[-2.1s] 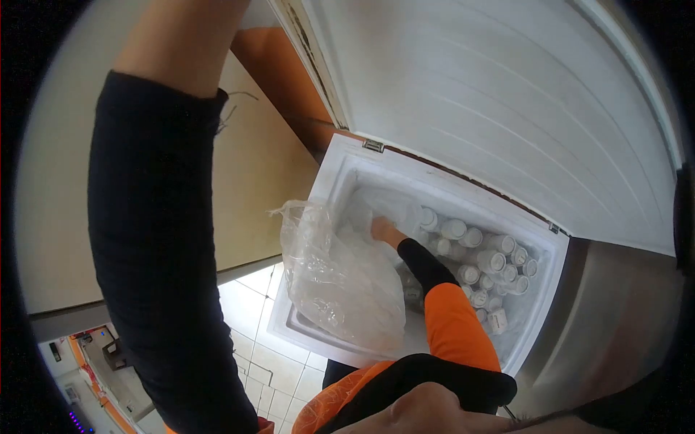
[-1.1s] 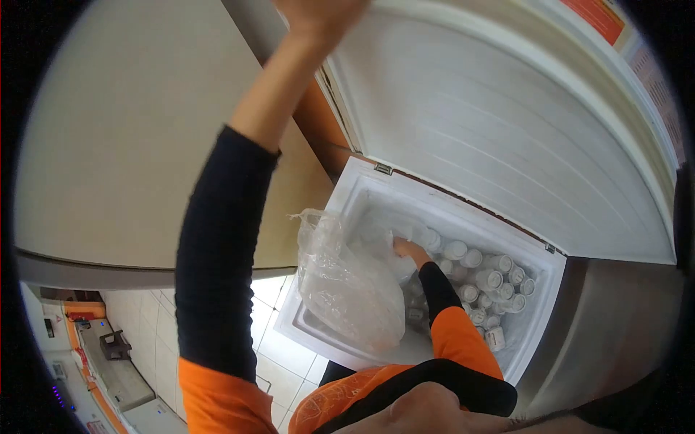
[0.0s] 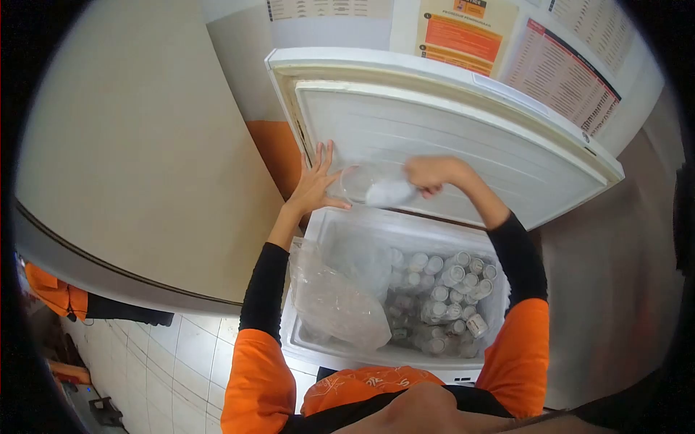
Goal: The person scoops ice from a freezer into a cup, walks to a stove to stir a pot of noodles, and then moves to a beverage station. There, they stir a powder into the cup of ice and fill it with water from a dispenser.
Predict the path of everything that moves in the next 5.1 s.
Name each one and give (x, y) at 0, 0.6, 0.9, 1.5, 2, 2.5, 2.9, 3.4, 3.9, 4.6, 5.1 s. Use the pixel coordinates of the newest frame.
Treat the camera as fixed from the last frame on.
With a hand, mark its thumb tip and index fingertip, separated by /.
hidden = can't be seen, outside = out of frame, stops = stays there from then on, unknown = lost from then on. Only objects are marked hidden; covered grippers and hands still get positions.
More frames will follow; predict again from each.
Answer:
clear plastic cup: (350, 184) (351, 178) (351, 176) (349, 196) stops
clear ice scoop: (386, 189) (375, 245) (350, 238) (346, 249) hidden hidden hidden (360, 255) stops
white chest freezer lid: (440, 141) (425, 143) (416, 138) (409, 145) (408, 141) (407, 139) (408, 139) (417, 139) (432, 146) (439, 139) (431, 141)
left hand: (350, 209)/(355, 167) (353, 198)/(353, 159) (353, 194)/(351, 157) (345, 211)/(348, 179) (345, 211)/(348, 179) (344, 211)/(348, 181) (341, 217)/(350, 184) stops
right hand: (413, 186)/(416, 192) (386, 259)/(388, 252) (353, 259)/(352, 249) (352, 268)/(350, 265) (352, 266)/(353, 267) (354, 263)/(351, 261) (349, 268)/(351, 264) (397, 252)/(384, 246) (571, 277)/(563, 256) (642, 323)/(648, 321) (627, 318)/(635, 308)

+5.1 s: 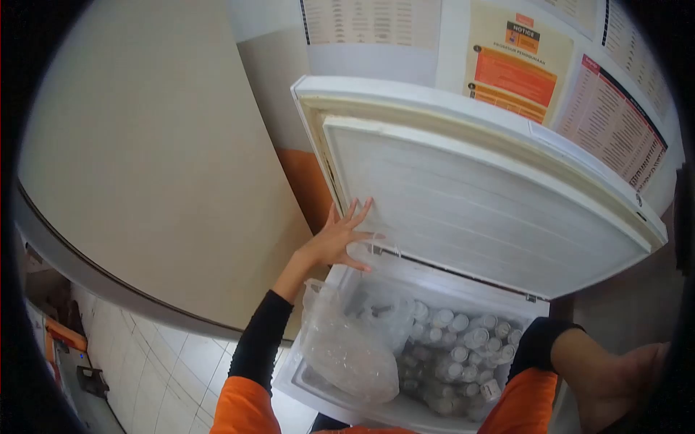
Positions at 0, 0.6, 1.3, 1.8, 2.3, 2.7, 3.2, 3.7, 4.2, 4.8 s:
clear plastic cup: (372, 252) (375, 248) (372, 253) (371, 253) (372, 252) (372, 251) (369, 253) (367, 254) (368, 256) (361, 244)
clear ice scoop: (379, 310) (379, 310) (373, 312) (387, 315) (382, 317) (384, 323) (379, 320) (377, 321) (415, 291) (419, 231)
white chest freezer lid: (472, 197) (465, 193) (441, 185) (437, 184) (437, 183) (437, 183) (438, 189) (441, 191) (467, 204) (473, 211)

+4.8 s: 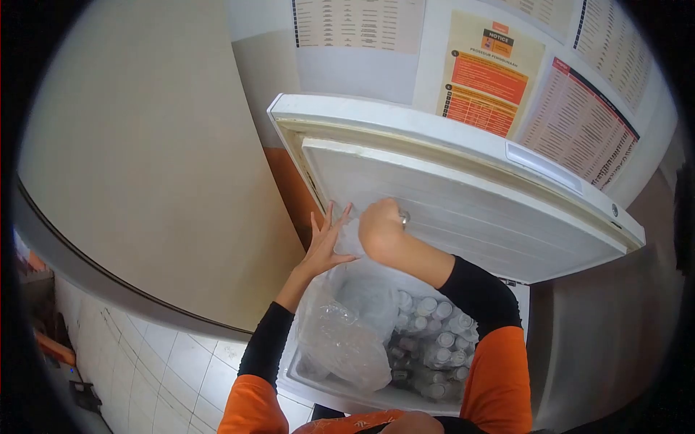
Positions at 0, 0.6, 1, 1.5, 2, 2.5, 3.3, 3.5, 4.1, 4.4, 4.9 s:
clear plastic cup: (349, 234) (358, 232) (358, 231) (361, 222) (360, 225) (355, 224) (355, 225) (357, 225) (360, 224) (358, 224) (255, 328)
clear ice scoop: (403, 219) (372, 305) (356, 312) (369, 311) (410, 291) (383, 220) (393, 224) (390, 222) (407, 269) (369, 291) hidden
white chest freezer lid: (451, 201) (434, 193) (418, 184) (423, 180) (446, 185) (459, 187) (456, 191) (456, 190) (449, 191) (458, 192) (439, 269)
left hand: (358, 259)/(352, 211) (364, 258)/(353, 215) (362, 256)/(354, 213) (366, 248)/(355, 202) (366, 248)/(354, 202) (365, 249)/(353, 201) (366, 249)/(352, 201) (366, 249)/(351, 201) (366, 246)/(350, 200) (366, 247)/(352, 203) (274, 362)/(256, 311)
right hand: (377, 240)/(379, 236) (380, 305)/(382, 303) (351, 310)/(354, 305) (371, 309)/(373, 308) (429, 283)/(431, 288) (412, 206)/(418, 207) (422, 221)/(425, 228) (421, 217)/(426, 222) (424, 271)/(424, 277) (381, 289)/(381, 279) (496, 244)/(495, 231)

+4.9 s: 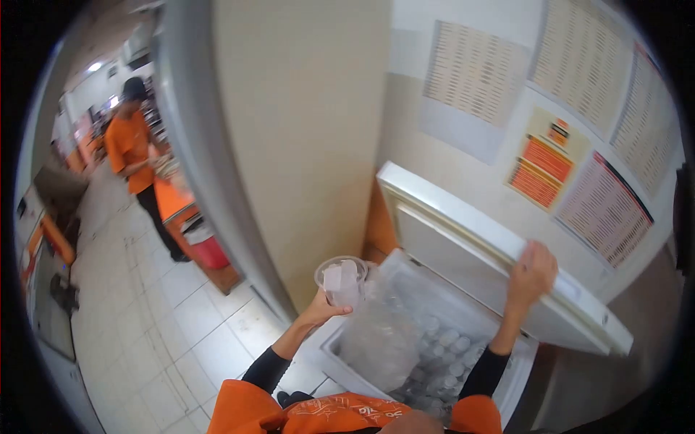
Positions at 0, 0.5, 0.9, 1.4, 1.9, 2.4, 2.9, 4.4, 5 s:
clear plastic cup: (341, 281) (153, 297) (105, 269) (74, 255) (74, 228) (74, 211) (76, 199) (97, 149) (106, 138)
white chest freezer lid: (494, 260) (372, 339) hidden hidden hidden hidden hidden hidden hidden
left hand: (349, 310)/(343, 271) (162, 308)/(154, 287) (113, 273)/(101, 261) (83, 257)/(75, 254) (78, 229)/(74, 226) (77, 211)/(73, 209) (78, 198)/(75, 198) (99, 149)/(97, 148) (107, 138)/(105, 137)
right hand: (529, 249)/(530, 244) (410, 378)/(419, 368) (199, 249)/(204, 244) (72, 251)/(67, 242) (72, 228)/(72, 224) (73, 205)/(73, 198) (114, 208)/(115, 207) (124, 166)/(125, 168) (108, 122)/(107, 124)

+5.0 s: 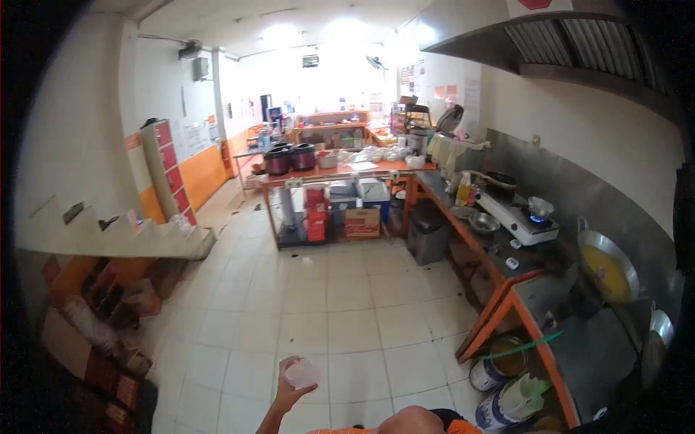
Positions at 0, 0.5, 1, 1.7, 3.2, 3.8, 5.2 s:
clear plastic cup: (302, 374) (415, 262) (427, 211) (448, 198) (502, 214) (510, 211) (510, 212)
metal spoon: hidden hidden (484, 232) (484, 232) (542, 209) (545, 206) (540, 199)
left hand: (318, 386)/(298, 360) (425, 271)/(415, 251) (434, 218)/(425, 207) (451, 202)/(447, 195) (500, 219)/(505, 211) (506, 216)/(514, 208) (508, 216)/(514, 208)
right hand: (390, 388)/(352, 375) (476, 278)/(442, 277) (509, 230)/(510, 228) (511, 235)/(515, 234) (549, 209)/(551, 211) (550, 210)/(550, 211) (546, 201)/(547, 203)

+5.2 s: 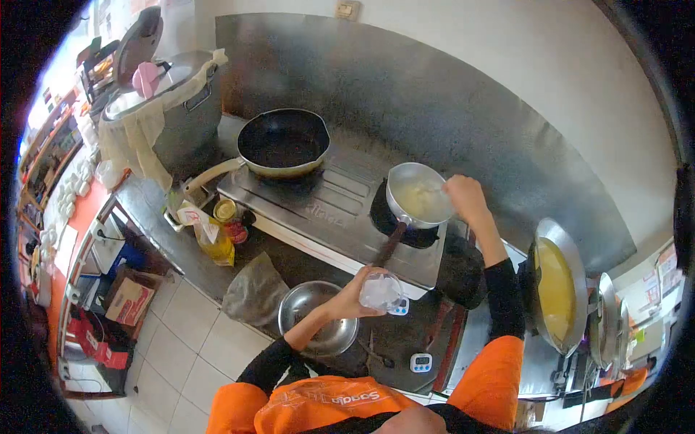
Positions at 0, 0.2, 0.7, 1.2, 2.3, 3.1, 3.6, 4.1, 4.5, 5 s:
clear plastic cup: (380, 292) (380, 293) (379, 293) (380, 293) (349, 325) (180, 429) outside hidden hidden hidden
metal spoon: (433, 191) (429, 197) (438, 202) hidden (431, 207) (348, 318) hidden hidden hidden hidden
left hand: (383, 313)/(385, 271) (382, 313)/(384, 270) (383, 315)/(384, 272) (383, 315)/(385, 273) (357, 349)/(348, 297) outside/(166, 411) outside/(110, 425) unknown
right hand: (449, 190)/(448, 193) (437, 197)/(443, 197) (449, 201)/(449, 201) (460, 197)/(465, 194) (444, 199)/(448, 200) (351, 327)/(360, 329) (213, 307)/(218, 299) unknown

